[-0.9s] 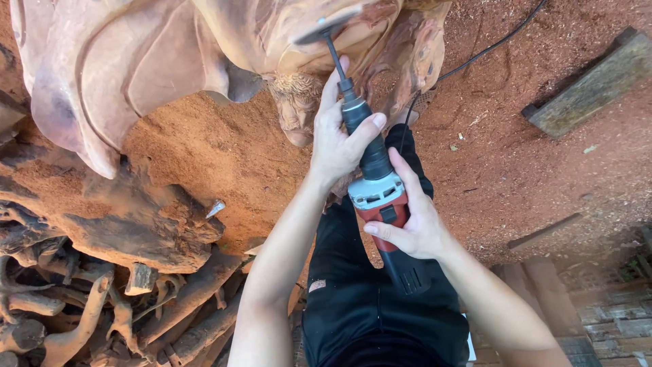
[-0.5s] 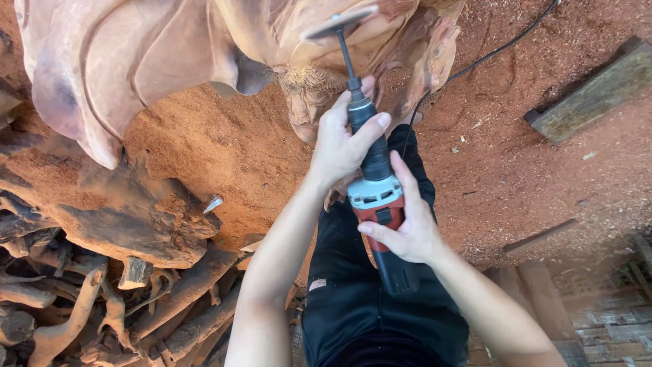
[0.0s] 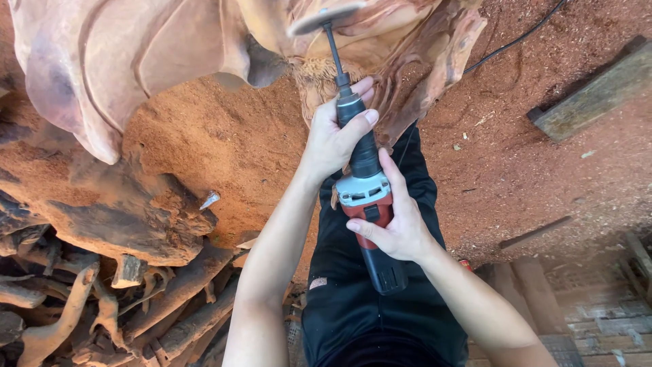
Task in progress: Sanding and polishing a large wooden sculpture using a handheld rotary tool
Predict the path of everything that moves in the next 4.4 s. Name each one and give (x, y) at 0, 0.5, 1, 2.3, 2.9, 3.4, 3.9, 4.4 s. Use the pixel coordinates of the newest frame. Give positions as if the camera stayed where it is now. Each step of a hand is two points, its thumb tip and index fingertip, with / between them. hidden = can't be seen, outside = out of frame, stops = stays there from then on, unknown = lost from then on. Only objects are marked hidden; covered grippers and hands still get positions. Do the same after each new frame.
red and black rotary grinder with sanding disc: (363, 180) (357, 183) (350, 182) (375, 184) (390, 179) (406, 177) (417, 173) (421, 181)
left hand: (380, 115)/(374, 80) (376, 121)/(371, 80) (366, 119)/(366, 82) (389, 122)/(384, 101) (406, 115)/(393, 81) (422, 112)/(408, 107) (432, 107)/(412, 100) (433, 114)/(416, 110)
right hand: (352, 224)/(387, 150) (345, 228)/(380, 157) (338, 225)/(372, 155) (363, 228)/(401, 151) (376, 225)/(415, 147) (392, 224)/(426, 149) (404, 220)/(435, 144) (412, 230)/(436, 148)

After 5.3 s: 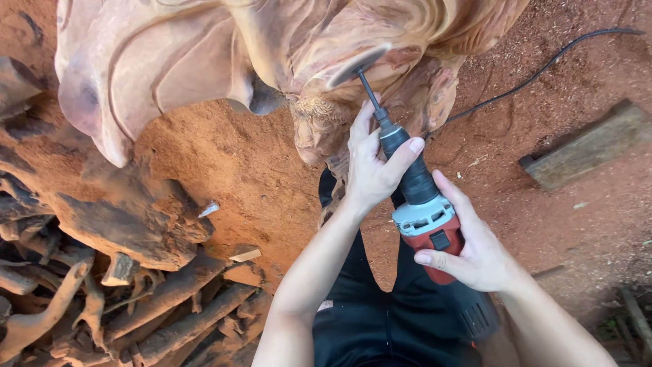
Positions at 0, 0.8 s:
red and black rotary grinder with sanding disc: (422, 208) (390, 214)
left hand: (420, 145)/(405, 141) (391, 152)/(380, 125)
right hand: (419, 258)/(437, 171) (382, 260)/(409, 185)

